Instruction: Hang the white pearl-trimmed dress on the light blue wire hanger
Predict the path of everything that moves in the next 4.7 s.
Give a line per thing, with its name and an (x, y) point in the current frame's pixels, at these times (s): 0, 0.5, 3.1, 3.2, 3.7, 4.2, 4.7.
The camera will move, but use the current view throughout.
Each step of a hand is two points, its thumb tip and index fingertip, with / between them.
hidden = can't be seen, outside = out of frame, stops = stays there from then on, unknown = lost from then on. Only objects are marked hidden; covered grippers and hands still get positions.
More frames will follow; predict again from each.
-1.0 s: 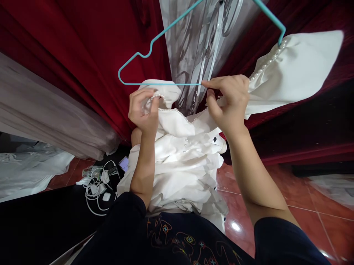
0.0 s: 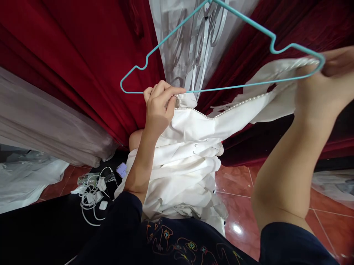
white pearl-trimmed dress: (185, 153) (188, 161) (184, 152) (182, 152) (185, 151) (179, 151) (182, 155)
light blue wire hanger: (206, 91) (208, 86) (202, 90) (200, 89) (197, 89) (191, 89) (189, 89)
left hand: (174, 94)/(185, 93) (179, 94)/(186, 92) (178, 94)/(194, 94) (179, 93)/(194, 94) (159, 82)/(168, 63) (107, 71)/(117, 77) (167, 95)/(177, 86)

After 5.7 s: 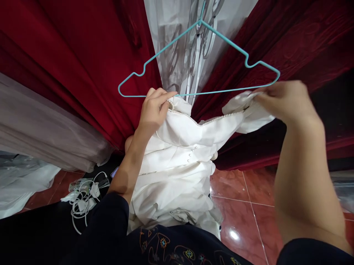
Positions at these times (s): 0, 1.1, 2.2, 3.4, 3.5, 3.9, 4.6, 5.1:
white pearl-trimmed dress: (181, 158) (171, 159) (179, 155) (176, 154) stops
light blue wire hanger: (194, 94) (200, 95) (197, 95) (194, 98) (194, 98) (194, 96) (189, 96) (187, 98)
left hand: (164, 101)/(177, 94) (106, 52)/(106, 66) (183, 98)/(194, 99) (191, 109)/(191, 103) (190, 108)/(192, 103) (185, 106)/(196, 99) (178, 112)/(168, 115) (149, 101)/(139, 100)
right hand: (255, 100)/(249, 97) (218, 100)/(209, 94) (295, 81)/(309, 77) (256, 46)/(265, 25) (239, 62)/(239, 51) (194, 106)/(191, 99) (191, 105)/(194, 101) (190, 102)/(199, 105)

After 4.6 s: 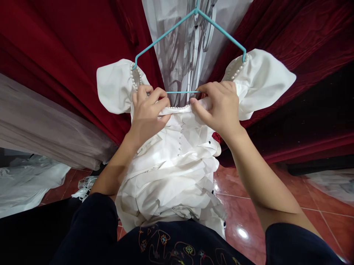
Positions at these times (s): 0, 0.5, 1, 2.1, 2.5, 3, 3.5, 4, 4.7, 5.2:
light blue wire hanger: (188, 92) (187, 94) (185, 92) (178, 90) (177, 86) (178, 90) (178, 91) (189, 92) (200, 94) (200, 93)
left hand: (177, 109)/(167, 113) (148, 100)/(138, 99) (123, 103)/(115, 99) (142, 101)/(147, 105) (137, 72)/(150, 91) (141, 76)/(152, 92) (145, 80)/(154, 97) (157, 91)/(165, 99) (124, 68)/(113, 46) (149, 87)/(142, 77)
right hand: (191, 102)/(194, 97) (190, 98)/(200, 101) (195, 94)/(201, 100) (193, 99)/(192, 98) (200, 97)/(194, 93) (241, 65)/(240, 64) (282, 70)/(274, 78) (213, 96)/(204, 90) (213, 95)/(207, 95) (211, 94)/(205, 96)

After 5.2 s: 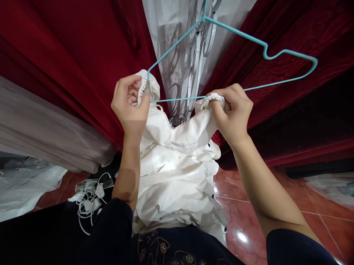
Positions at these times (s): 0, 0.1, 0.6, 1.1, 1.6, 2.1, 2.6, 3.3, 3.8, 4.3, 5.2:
light blue wire hanger: (201, 97) (197, 99) (198, 98) (189, 98) (186, 100) (186, 98) (188, 98) (183, 97) (178, 96) (191, 95) (202, 97)
left hand: (150, 91)/(143, 81) (157, 92)/(151, 84) (171, 94)/(176, 93) (166, 99)/(159, 94) (168, 101)/(161, 96) (165, 105)/(161, 100) (144, 76)/(134, 74) (155, 94)/(158, 92) (148, 86)/(150, 93) (159, 94)/(160, 96) (147, 77)/(138, 55)
right hand: (212, 98)/(206, 100) (211, 99)/(206, 100) (212, 100)/(206, 98) (287, 75)/(297, 78) (248, 72)/(243, 58) (199, 107)/(190, 99) (205, 105)/(193, 99) (208, 104)/(197, 96) (280, 63)/(272, 62) (213, 105)/(206, 95) (215, 102)/(209, 98)

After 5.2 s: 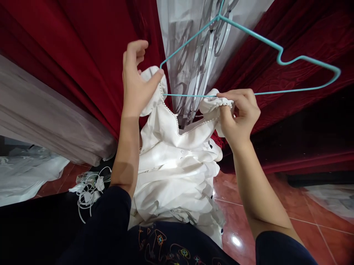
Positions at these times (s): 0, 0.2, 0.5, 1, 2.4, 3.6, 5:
white pearl-trimmed dress: (177, 159) (178, 159) (181, 159) (189, 156) (179, 156) (183, 158) (181, 158)
light blue wire hanger: (210, 96) (211, 94) (214, 96) (207, 96) (195, 96) (194, 93) (206, 93)
left hand: (157, 73)/(150, 50) (180, 86)/(183, 80) (191, 100)/(209, 100) (186, 101)/(203, 100) (121, 83)/(123, 84) (156, 89)/(157, 90) (178, 77)/(180, 67)
right hand: (223, 102)/(217, 97) (223, 102)/(217, 95) (231, 113)/(224, 100) (323, 56)/(316, 50) (205, 101)/(202, 98) (259, 100)/(261, 102) (227, 93)/(223, 91)

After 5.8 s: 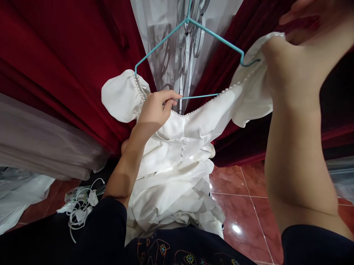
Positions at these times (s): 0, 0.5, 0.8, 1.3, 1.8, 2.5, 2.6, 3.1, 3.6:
white pearl-trimmed dress: (178, 158) (176, 159) (175, 159) (175, 158) (175, 161) (175, 161) (176, 162) (174, 165) (172, 161)
light blue wire hanger: (187, 98) (185, 98) (179, 96) (175, 97) (175, 96) (172, 96) (176, 96) (191, 97) (190, 98)
left hand: (169, 102)/(183, 100) (170, 104)/(184, 101) (140, 88)/(138, 69) (108, 92)/(112, 91) (146, 94)/(154, 89) (142, 95)/(149, 96) (144, 96)/(151, 98) (138, 109)/(137, 105) (126, 66)/(114, 45)
right hand: (265, 41)/(292, 16) (191, 108)/(187, 98) (190, 107)/(182, 97) (193, 108)/(184, 98) (201, 102)/(197, 88) (230, 106)/(230, 105) (221, 107)/(213, 105) (216, 97)/(207, 97) (211, 98)/(204, 99)

